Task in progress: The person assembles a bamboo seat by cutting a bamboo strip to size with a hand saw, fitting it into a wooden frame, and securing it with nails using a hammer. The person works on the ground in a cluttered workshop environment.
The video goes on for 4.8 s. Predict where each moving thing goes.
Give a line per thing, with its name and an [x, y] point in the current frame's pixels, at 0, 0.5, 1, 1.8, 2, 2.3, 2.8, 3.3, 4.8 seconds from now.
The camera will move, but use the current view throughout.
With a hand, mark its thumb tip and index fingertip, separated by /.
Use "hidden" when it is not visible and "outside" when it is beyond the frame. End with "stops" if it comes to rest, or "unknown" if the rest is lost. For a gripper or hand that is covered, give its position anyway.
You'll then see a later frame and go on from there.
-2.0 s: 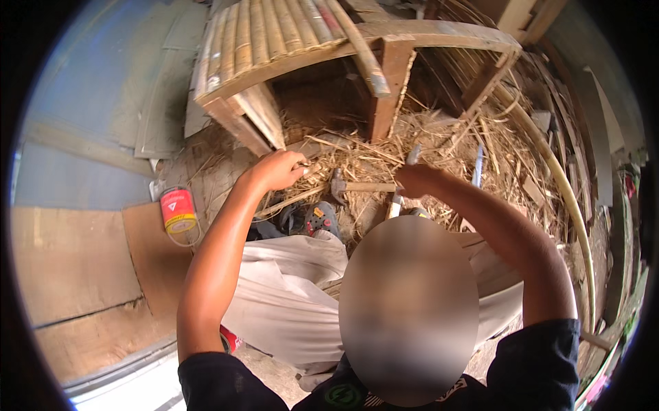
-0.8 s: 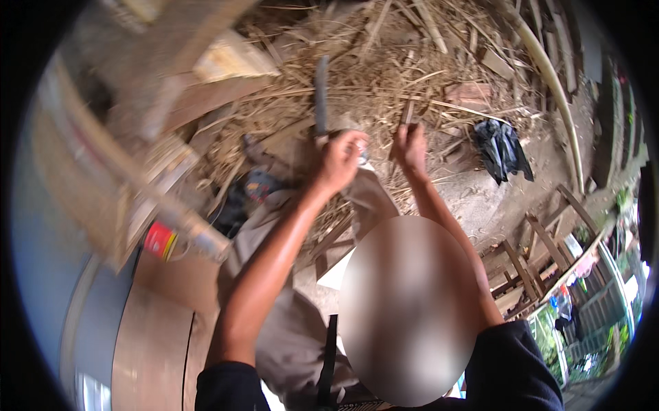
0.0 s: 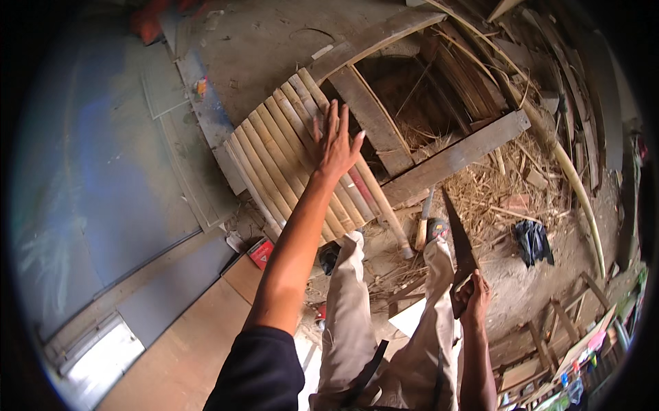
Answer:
hand saw with wooden handle: [462, 252] [414, 265] [345, 262] [311, 264] [307, 254] [311, 245] [315, 244] [315, 245] [333, 258]
long bamboo strip: [355, 159] [356, 165] [353, 165] [364, 161] [366, 159] [370, 157] [375, 155] [375, 154] [373, 160]
left hand: [363, 135]/[345, 109] [360, 131]/[343, 108] [352, 129]/[347, 124] [360, 123]/[354, 123] [362, 123]/[356, 124] [366, 124]/[359, 122] [369, 123]/[361, 118] [371, 124]/[362, 120] [389, 199]/[376, 175]
right hand: [476, 271]/[471, 279] [392, 305]/[385, 305] [289, 303]/[291, 309] [263, 290]/[266, 298] [258, 282]/[261, 292] [258, 272]/[259, 279] [266, 270]/[266, 273] [268, 269]/[268, 270] [278, 284]/[279, 284]

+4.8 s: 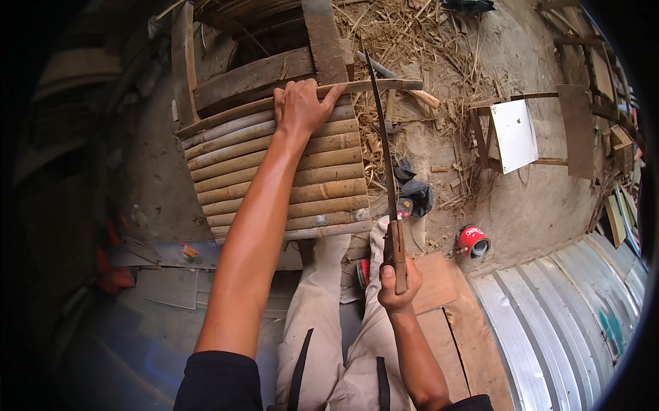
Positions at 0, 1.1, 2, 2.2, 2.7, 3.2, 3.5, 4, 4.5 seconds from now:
hand saw with wooden handle: [390, 185] [371, 201] [370, 207] [369, 201] [370, 207] [440, 185] [418, 185] [409, 190] [419, 186]
long bamboo strip: [299, 97] [315, 125] [314, 126] [313, 127] [314, 126] [304, 121] [291, 103] [295, 90] [296, 93]
left hand: [342, 90]/[314, 97] [352, 118]/[328, 83] unknown
right hand: [383, 266]/[388, 267] [370, 266]/[377, 268] [371, 282]/[373, 280] [371, 277]/[372, 277] [368, 282]/[371, 281] [428, 285]/[426, 285] [410, 286]/[409, 287] [403, 285]/[404, 286] [409, 277]/[408, 276]

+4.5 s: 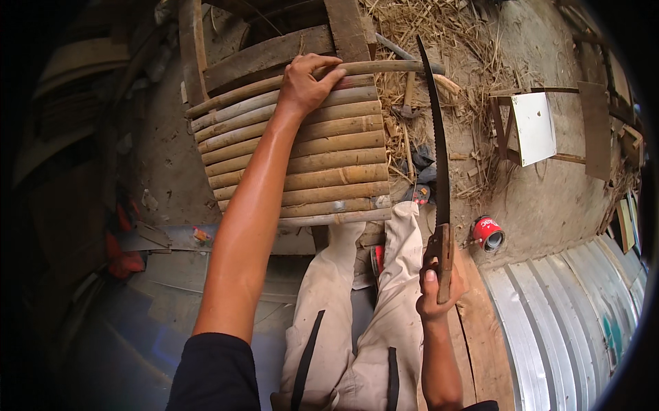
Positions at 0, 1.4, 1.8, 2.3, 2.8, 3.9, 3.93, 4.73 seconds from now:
hand saw with wooden handle: [443, 175] [424, 174] [416, 174] [418, 177] [416, 188] [399, 196] [398, 191] [401, 175]
long bamboo strip: [314, 73] [316, 75] [317, 74] [317, 77] [336, 118] [330, 132] stops
left hand: [344, 71]/[338, 62] [359, 70]/[336, 66] [352, 64]/[333, 67] [356, 65]/[332, 72] [369, 118]/[360, 91] [360, 85]/[332, 77] stops
right hand: [429, 270]/[427, 269] [417, 268]/[416, 262] [408, 270]/[408, 268] [403, 274]/[408, 278] [401, 269]/[406, 276] [393, 271]/[393, 275] [392, 270]/[392, 274] [396, 250]/[397, 254]

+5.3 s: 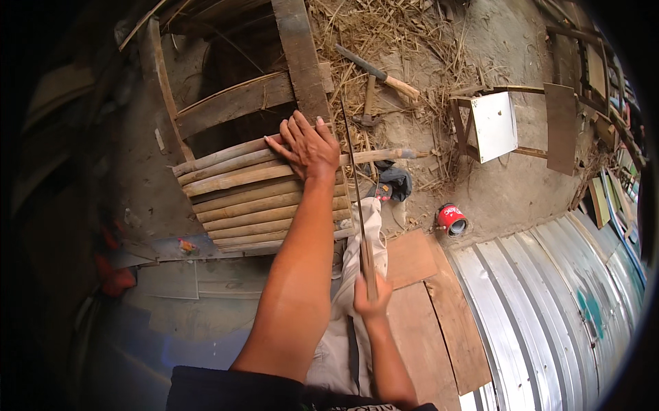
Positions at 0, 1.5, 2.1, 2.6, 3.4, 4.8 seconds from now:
hand saw with wooden handle: [359, 206] [367, 228] [353, 199] [360, 201] [355, 178] [352, 209]
right hand: [359, 275]/[358, 277] [379, 298]/[365, 296] [368, 255]/[355, 267] [376, 277]/[361, 287] [366, 237]/[357, 251] [352, 270]/[343, 275]

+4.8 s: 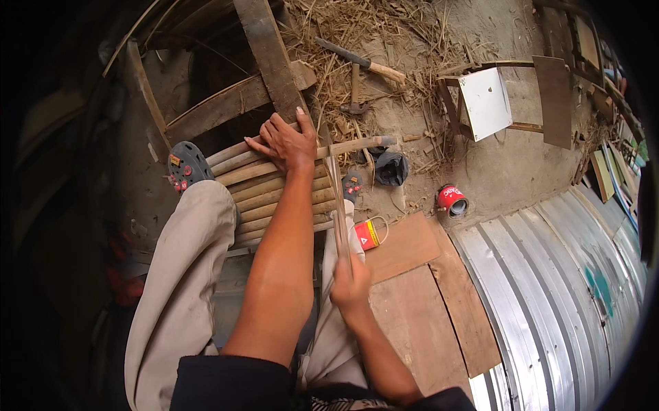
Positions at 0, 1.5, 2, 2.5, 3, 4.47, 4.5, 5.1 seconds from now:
hand saw with wooden handle: [338, 200] [341, 187] [345, 208] [343, 223] [346, 234] [350, 225] [352, 232] [347, 210]
right hand: [342, 260]/[335, 264] [352, 238]/[345, 251] [363, 281]/[352, 293] [360, 302]/[353, 312] [352, 315]/[348, 294] [365, 292]/[356, 301] [367, 312]/[357, 318] [366, 289]/[355, 291]

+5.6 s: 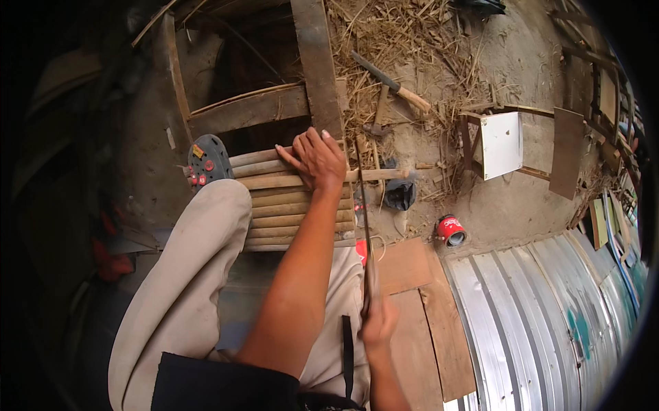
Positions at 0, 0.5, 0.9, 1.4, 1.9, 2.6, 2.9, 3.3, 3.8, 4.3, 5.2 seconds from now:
hand saw with wooden handle: [367, 228] [364, 235] [368, 250] [366, 248] [368, 252] [364, 178] [369, 265] [362, 237] [357, 252] [420, 233] [450, 295]
long bamboo strip: [307, 179] [309, 179] [308, 180] [310, 180] [317, 180] [315, 180] [316, 179] [320, 181] [306, 180] [301, 176] [279, 282]
left hand: [326, 134]/[315, 132] [327, 135]/[317, 136] [326, 135]/[316, 135] [325, 130]/[317, 132] [325, 130]/[317, 131] [324, 129]/[315, 129] [324, 129]/[315, 130] [324, 130]/[315, 132] [319, 129]/[310, 130] [318, 124]/[306, 125] [417, 308]/[419, 293]
right hand: [378, 294]/[365, 298] [371, 301]/[359, 312] [375, 335]/[364, 342] [373, 326]/[362, 334] [375, 326]/[362, 331] [373, 224]/[369, 236] [380, 331]/[366, 339] [368, 296]/[357, 307] [360, 309]/[355, 300] [413, 243]/[402, 250] [393, 358]/[404, 339]

